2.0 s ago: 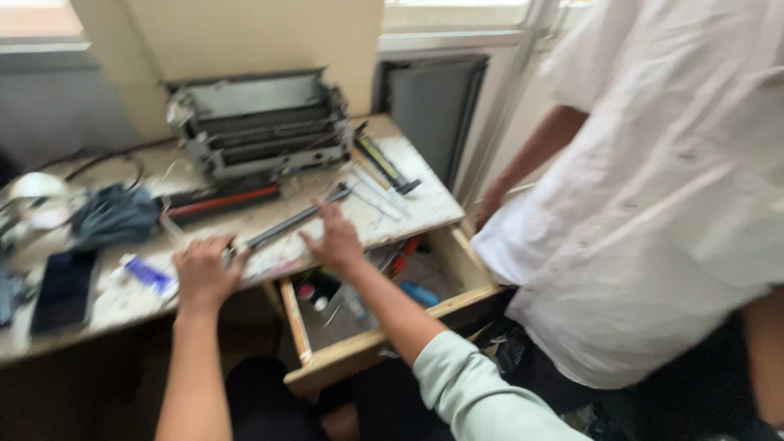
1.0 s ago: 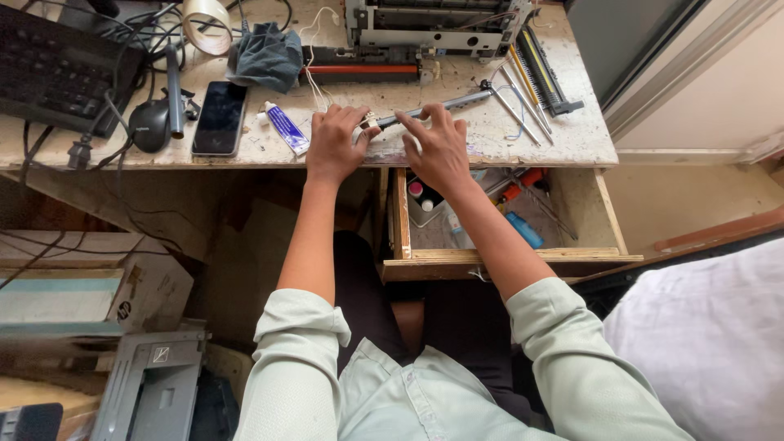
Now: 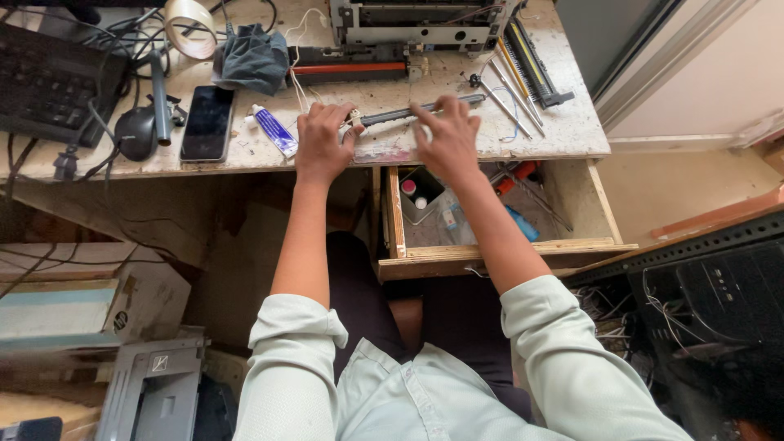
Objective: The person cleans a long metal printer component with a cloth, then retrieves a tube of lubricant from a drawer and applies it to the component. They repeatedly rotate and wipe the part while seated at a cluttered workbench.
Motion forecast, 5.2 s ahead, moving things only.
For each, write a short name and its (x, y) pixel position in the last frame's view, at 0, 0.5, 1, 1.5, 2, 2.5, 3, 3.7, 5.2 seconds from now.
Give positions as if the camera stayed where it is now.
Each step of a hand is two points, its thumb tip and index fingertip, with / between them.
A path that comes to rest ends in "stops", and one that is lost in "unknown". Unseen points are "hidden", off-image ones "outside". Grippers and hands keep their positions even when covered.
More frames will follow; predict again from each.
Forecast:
blue and white lubricant tube: (274, 130) (274, 130) (274, 130) (277, 131) (349, 106) (407, 136) (399, 133) (401, 128) (278, 131)
left hand: (361, 128)/(353, 107) (364, 127)/(353, 110) (342, 106)/(336, 105) (280, 151)/(254, 138) (344, 121)/(345, 121) (409, 139)/(405, 137) (399, 139)/(395, 133) (393, 135)/(386, 133) (374, 128)/(370, 104)
right hand: (415, 127)/(413, 110) (470, 118)/(470, 100) (427, 121)/(430, 94) (427, 121)/(432, 92) (411, 126)/(417, 98) (415, 129)/(440, 85) (413, 129)/(416, 108) (414, 128)/(421, 114) (489, 110)/(482, 97)

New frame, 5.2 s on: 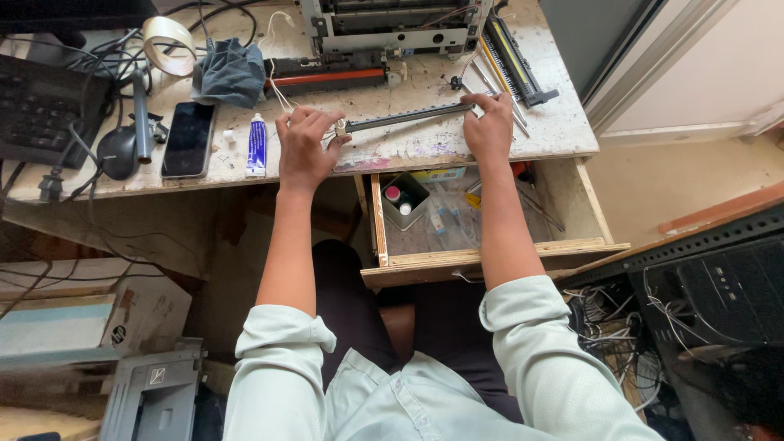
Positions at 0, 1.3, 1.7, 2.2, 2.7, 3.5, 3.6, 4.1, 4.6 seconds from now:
right hand: (471, 113)/(463, 100) (377, 141)/(362, 125) (461, 118)/(456, 97) (415, 133)/(404, 112) (392, 129)/(375, 123) (392, 143)/(384, 117) (380, 150)/(369, 123) (391, 136)/(380, 116) (470, 114)/(460, 94)

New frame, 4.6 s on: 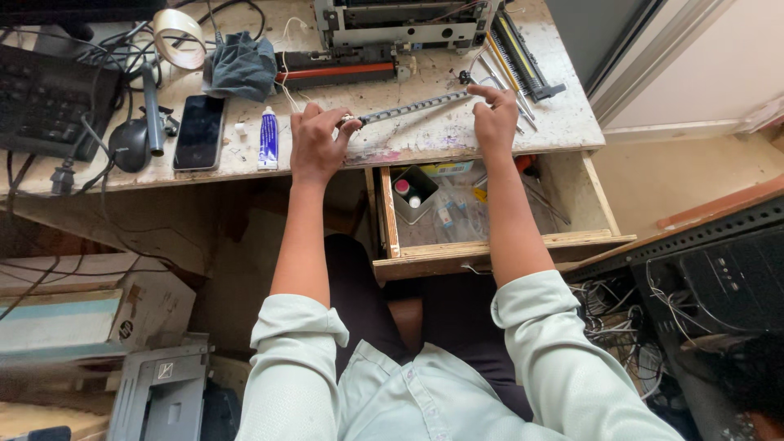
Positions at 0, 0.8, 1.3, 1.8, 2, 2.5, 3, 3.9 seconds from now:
right hand: (479, 108)/(469, 88) (397, 135)/(378, 119) (455, 115)/(450, 95) (386, 144)/(364, 117) (409, 132)/(383, 113) (403, 134)/(388, 112) (461, 115)/(460, 88) (448, 119)/(447, 95)

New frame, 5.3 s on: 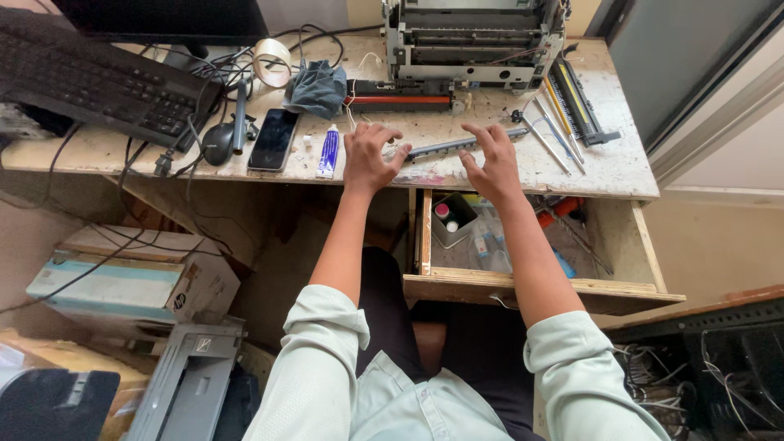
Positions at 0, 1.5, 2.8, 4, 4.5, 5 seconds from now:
blue and white lubricant tube: (328, 151) (429, 155) (430, 161) (317, 164) stops
left hand: (408, 147)/(399, 140) (439, 162)/(437, 158) (432, 165)/(426, 163) (403, 172)/(401, 140) (397, 133)/(396, 148) (394, 132)/(390, 157)
right hand: (463, 153)/(466, 125) (450, 153)/(462, 128) (445, 159)/(450, 142) (499, 146)/(501, 139) (527, 147)/(523, 134) (529, 147)/(524, 133)

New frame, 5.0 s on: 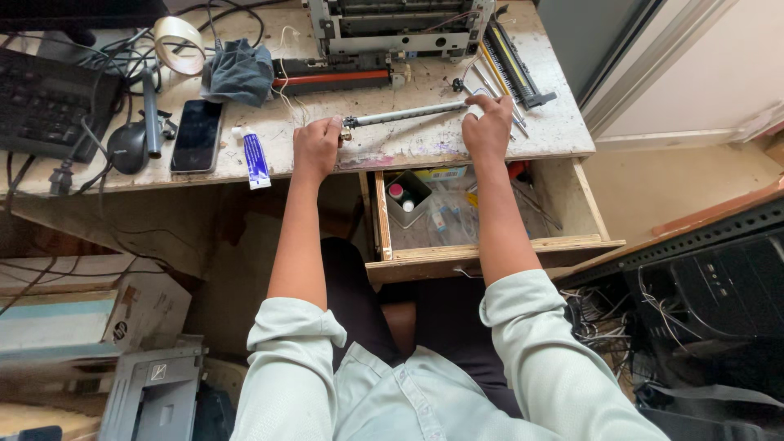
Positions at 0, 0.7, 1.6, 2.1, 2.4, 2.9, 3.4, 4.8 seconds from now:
long gray metal printer rod: (410, 113) (406, 114) (395, 114) (402, 113) (399, 114) (412, 112) stops
right hand: (474, 117)/(468, 104) (460, 117)/(458, 100) (393, 135)/(383, 111) (376, 139)/(360, 118) (410, 125)/(395, 113) (468, 116)/(458, 102) (437, 125)/(425, 103) (380, 149)/(363, 127)

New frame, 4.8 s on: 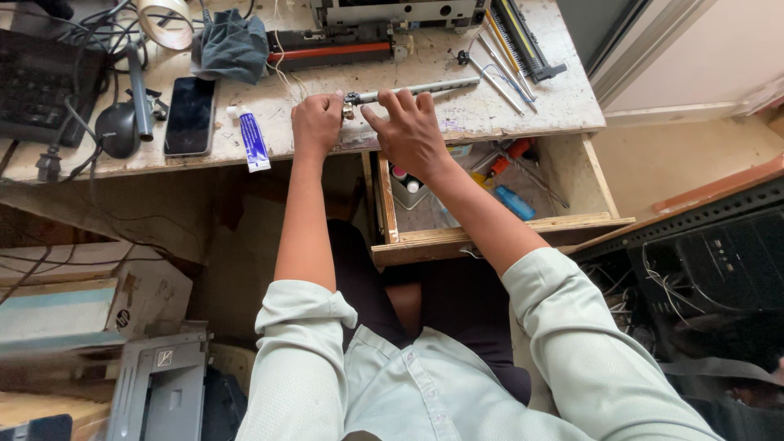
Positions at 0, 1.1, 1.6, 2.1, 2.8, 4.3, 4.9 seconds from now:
right hand: (382, 127)/(363, 103) (442, 102)/(432, 82) (452, 97)/(443, 75) (405, 111)/(386, 90) (479, 98)/(475, 77) (396, 112)/(386, 87) (383, 121)/(372, 91)

